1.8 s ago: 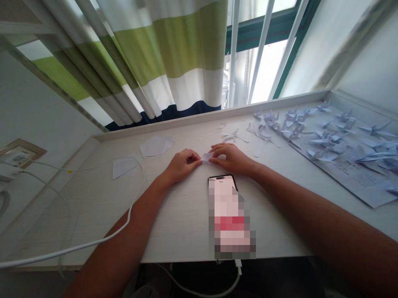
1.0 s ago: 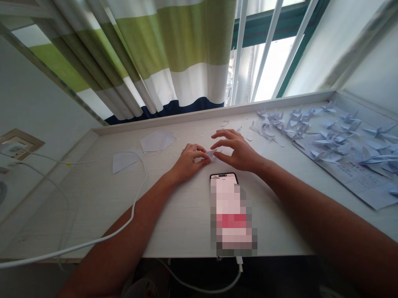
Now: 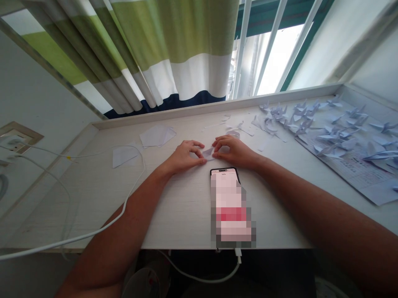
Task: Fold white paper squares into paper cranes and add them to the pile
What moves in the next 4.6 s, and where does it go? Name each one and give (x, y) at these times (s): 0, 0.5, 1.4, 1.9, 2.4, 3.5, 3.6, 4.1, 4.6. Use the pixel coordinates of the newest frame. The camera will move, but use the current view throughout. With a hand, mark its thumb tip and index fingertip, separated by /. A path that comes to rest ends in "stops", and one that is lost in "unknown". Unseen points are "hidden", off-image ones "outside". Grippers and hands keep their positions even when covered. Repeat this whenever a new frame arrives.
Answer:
left hand: (207, 160)/(203, 161) (207, 161)/(203, 162) (207, 158)/(209, 151) (209, 157)/(209, 150) (206, 154)/(206, 155) (214, 152)/(212, 145) stops
right hand: (213, 154)/(215, 155) (215, 153)/(214, 149) (217, 148)/(214, 149) (214, 149)/(213, 151) (216, 148)/(216, 151) (214, 145)/(212, 143) (213, 145)/(211, 139) (211, 143)/(210, 137) (215, 140)/(217, 142)

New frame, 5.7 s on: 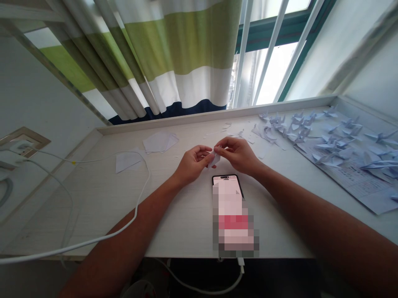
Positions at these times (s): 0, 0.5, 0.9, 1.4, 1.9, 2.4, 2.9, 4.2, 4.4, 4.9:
left hand: (217, 155)/(215, 153) (218, 156)/(215, 159) (218, 158)/(214, 159) (211, 155)/(210, 154) (209, 155)/(210, 152) (208, 155)/(206, 159) (208, 155)/(206, 156) (212, 153)/(206, 154) (214, 154)/(209, 153) (215, 151)/(212, 151)
right hand: (212, 148)/(214, 150) (215, 145)/(217, 145) (212, 153)/(213, 152) (211, 148)/(213, 149) (212, 153)/(212, 154) (212, 155)/(208, 155) (213, 154)/(208, 156) (211, 151)/(212, 148) stops

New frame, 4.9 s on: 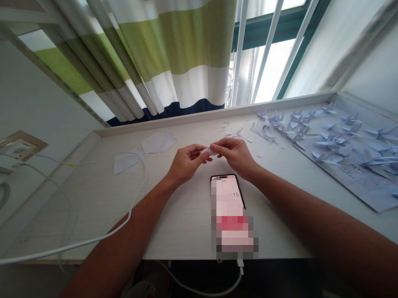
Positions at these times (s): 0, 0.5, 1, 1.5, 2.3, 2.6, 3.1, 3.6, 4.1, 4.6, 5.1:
partly folded white paper crane: (210, 151) (207, 151) (205, 159) (210, 157) (213, 159) (212, 159) (213, 159) (215, 154) (210, 151) (210, 156) (210, 159)
left hand: (213, 151)/(211, 150) (205, 145)/(200, 139) (209, 149)/(209, 153) (219, 157)/(215, 156) (221, 159)/(216, 162) (220, 157)/(215, 162) (221, 159)/(218, 160) (223, 160)/(220, 162) (208, 152)/(205, 158) (203, 159)/(202, 151) (209, 159)/(210, 161)
right hand: (210, 145)/(210, 148) (209, 148)/(209, 150) (207, 151)/(207, 158) (210, 146)/(210, 147) (220, 133)/(216, 144) (230, 127)/(220, 136) (212, 145)/(212, 154) (216, 139)/(214, 147) (216, 147)/(219, 154) (217, 153)/(209, 150) (212, 159)/(209, 163)

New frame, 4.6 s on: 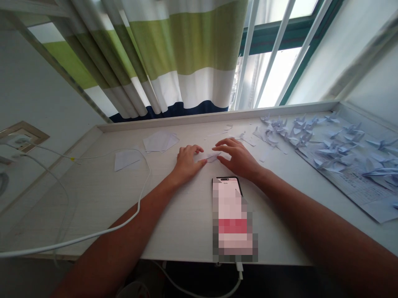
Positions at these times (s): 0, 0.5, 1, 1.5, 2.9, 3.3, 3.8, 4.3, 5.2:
left hand: (204, 160)/(204, 153) (211, 160)/(211, 163) (210, 160)/(211, 163) (210, 159)/(211, 162) (210, 156)/(212, 155) (210, 156)/(212, 153) (211, 157)/(213, 159) (211, 157)/(213, 159) (207, 156)/(206, 158)
right hand: (219, 155)/(211, 151) (214, 160)/(211, 164) (215, 160)/(213, 162) (216, 159)/(215, 163) (215, 154)/(211, 155) (215, 154)/(212, 154) (217, 155)/(212, 157) stops

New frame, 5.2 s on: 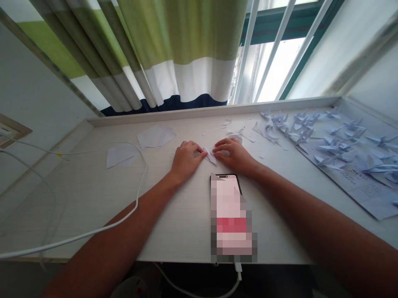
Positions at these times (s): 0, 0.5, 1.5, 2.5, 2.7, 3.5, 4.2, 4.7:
left hand: (206, 153)/(204, 155) (208, 156)/(208, 153) (215, 156)/(209, 150) (216, 159)/(208, 149) (216, 157)/(208, 148) (216, 159)/(209, 148) (216, 157)/(207, 144) (217, 155)/(207, 144)

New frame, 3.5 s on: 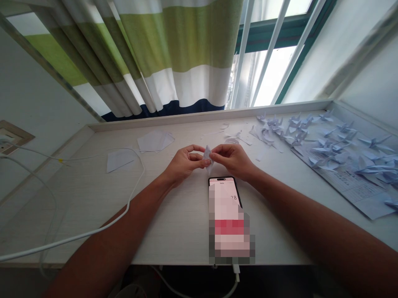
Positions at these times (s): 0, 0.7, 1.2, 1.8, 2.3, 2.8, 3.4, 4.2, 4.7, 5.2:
partly folded white paper crane: (207, 157) (206, 156) (208, 157) (209, 154) (209, 156) (210, 156) (208, 155) (209, 151) stops
left hand: (213, 161)/(206, 152) (213, 160)/(205, 147) (214, 158)/(205, 147) (213, 153)/(206, 154) (212, 153)/(208, 157) (211, 154)/(208, 158) (209, 152)/(206, 156) (212, 154)/(201, 148) (209, 157)/(202, 154) (206, 157)/(203, 153)
right hand: (207, 156)/(208, 157) (210, 152)/(209, 151) (210, 151)/(209, 156) (209, 154)/(209, 158) (209, 153)/(210, 160) (210, 153)/(209, 160) (214, 148)/(211, 159) (207, 151)/(208, 160) (214, 147)/(217, 141) (213, 149)/(218, 148)

